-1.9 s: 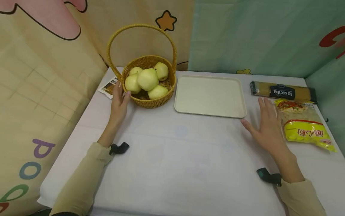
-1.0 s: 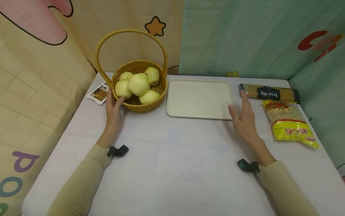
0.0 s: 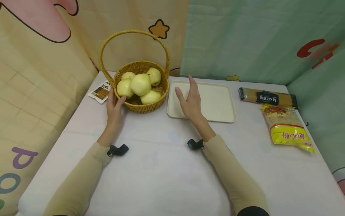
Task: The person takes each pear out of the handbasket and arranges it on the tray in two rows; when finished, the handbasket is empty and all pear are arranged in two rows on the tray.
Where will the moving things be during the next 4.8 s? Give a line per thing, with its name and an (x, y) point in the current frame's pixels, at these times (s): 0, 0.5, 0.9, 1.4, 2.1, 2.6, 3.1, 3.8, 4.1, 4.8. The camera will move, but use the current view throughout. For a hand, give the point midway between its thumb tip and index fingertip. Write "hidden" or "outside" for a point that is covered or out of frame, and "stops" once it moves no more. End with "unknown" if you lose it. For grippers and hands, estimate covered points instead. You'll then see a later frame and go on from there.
pale yellow-green pear: (141, 85) (141, 85) (141, 85) (140, 84) (147, 82) (165, 76) (177, 79) (178, 86) stops
right hand: (182, 80) (159, 72) (143, 78) (137, 82) (145, 80) (163, 73) (176, 77) (177, 83) stops

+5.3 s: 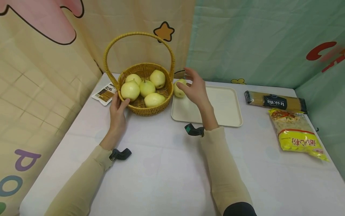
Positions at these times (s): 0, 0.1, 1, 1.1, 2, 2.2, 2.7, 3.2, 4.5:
right hand: (179, 75) (177, 75) (144, 83) (141, 83) (127, 85) (126, 85) (126, 86) (126, 88) (126, 91)

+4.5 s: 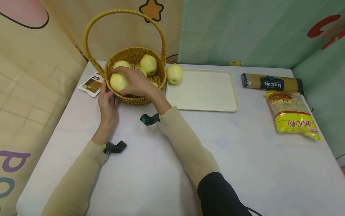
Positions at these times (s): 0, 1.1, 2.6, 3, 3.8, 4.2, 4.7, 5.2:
pale yellow-green pear: (119, 82) (170, 72) (203, 74) (199, 74) stops
right hand: (114, 81) (165, 69) (201, 70) (198, 70) (200, 56) (184, 55) (167, 65) (154, 75)

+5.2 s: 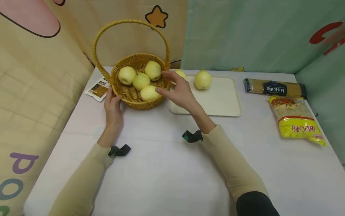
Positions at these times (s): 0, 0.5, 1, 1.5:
right hand: (158, 80) (150, 81) (144, 80) (145, 90)

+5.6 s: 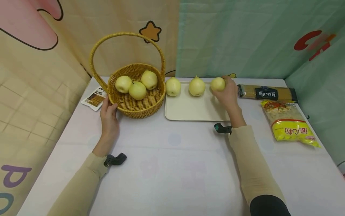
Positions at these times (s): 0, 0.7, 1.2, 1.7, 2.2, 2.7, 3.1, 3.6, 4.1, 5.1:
right hand: (217, 82) (221, 79) (227, 68) (210, 72) (188, 81) (173, 85) (153, 84) (140, 82) (134, 87) (132, 91)

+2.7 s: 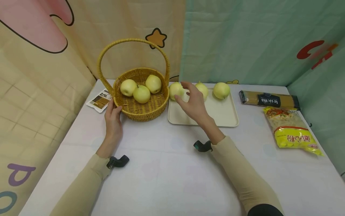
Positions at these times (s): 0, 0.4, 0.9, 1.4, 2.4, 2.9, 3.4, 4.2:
pale yellow-green pear: (142, 94) (142, 94) (142, 94) (142, 94) (138, 95) (129, 99) (128, 102) (133, 96)
right hand: (177, 89) (158, 88) (145, 86) (139, 90) (137, 94) (132, 100) (130, 101) (134, 96)

